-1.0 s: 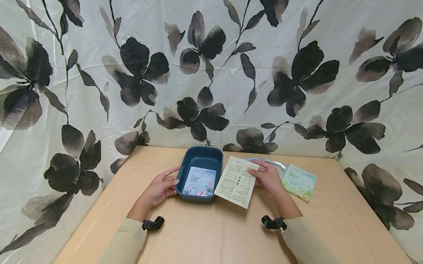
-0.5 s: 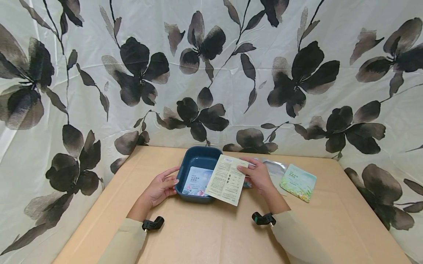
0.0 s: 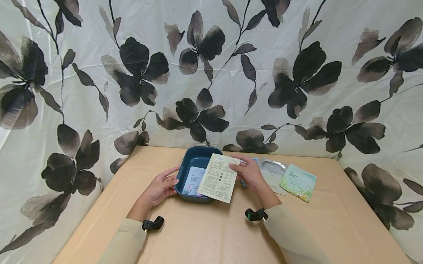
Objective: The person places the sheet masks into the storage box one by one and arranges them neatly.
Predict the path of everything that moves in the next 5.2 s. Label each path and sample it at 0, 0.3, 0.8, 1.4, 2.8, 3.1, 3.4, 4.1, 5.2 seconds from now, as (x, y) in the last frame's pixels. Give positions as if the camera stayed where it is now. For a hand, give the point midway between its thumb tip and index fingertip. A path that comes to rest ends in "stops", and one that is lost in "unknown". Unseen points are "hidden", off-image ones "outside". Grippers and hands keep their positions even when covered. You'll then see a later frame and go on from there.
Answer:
cream sheet mask packet with printed text: (219, 178) (214, 175) (206, 175) (200, 173) (199, 176) (198, 178) stops
right hand: (229, 161) (224, 158) (216, 157) (208, 156) (206, 162) (206, 164) (207, 164) (210, 164) (240, 170)

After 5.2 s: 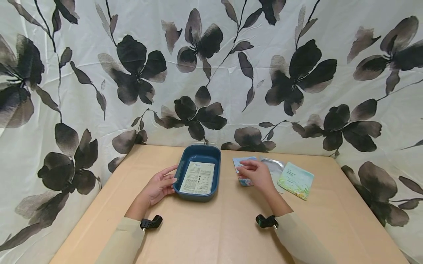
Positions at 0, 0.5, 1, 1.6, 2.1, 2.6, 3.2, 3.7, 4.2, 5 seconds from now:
right hand: (238, 167) (253, 169) (274, 168) (297, 165) (307, 167) (307, 168) (308, 171) (309, 173) stops

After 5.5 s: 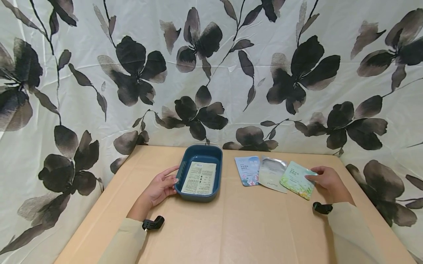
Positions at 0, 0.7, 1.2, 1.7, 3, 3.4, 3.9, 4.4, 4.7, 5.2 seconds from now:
green floral sheet mask packet: (298, 180) (298, 180) (297, 181) (296, 181) (298, 186) (296, 186) (292, 187) (286, 186) (280, 186) (269, 185)
right hand: (311, 175) (311, 175) (310, 176) (310, 176) (310, 180) (309, 179) (305, 177) (299, 176) (293, 175) (281, 174)

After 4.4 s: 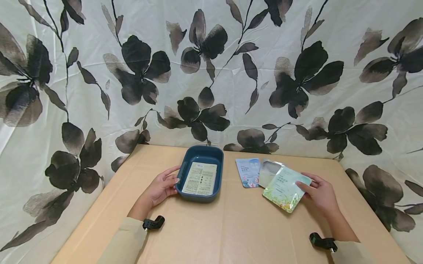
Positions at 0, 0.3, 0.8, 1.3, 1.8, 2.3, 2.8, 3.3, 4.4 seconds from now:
green floral sheet mask packet: (287, 188) (281, 189) (270, 187) (259, 186) (249, 184) (239, 182) (230, 179) (217, 176) (204, 174)
right hand: (300, 179) (294, 178) (282, 177) (270, 173) (260, 171) (250, 168) (239, 166) (226, 161) (210, 159)

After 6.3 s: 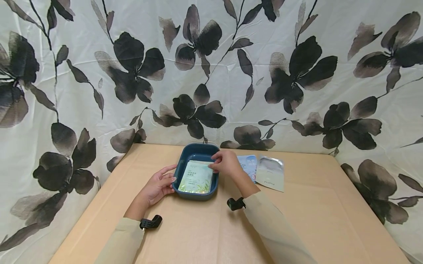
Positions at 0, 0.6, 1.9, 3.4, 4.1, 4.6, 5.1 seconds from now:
right hand: (209, 163) (217, 167) (257, 167) (278, 159) (278, 161) stops

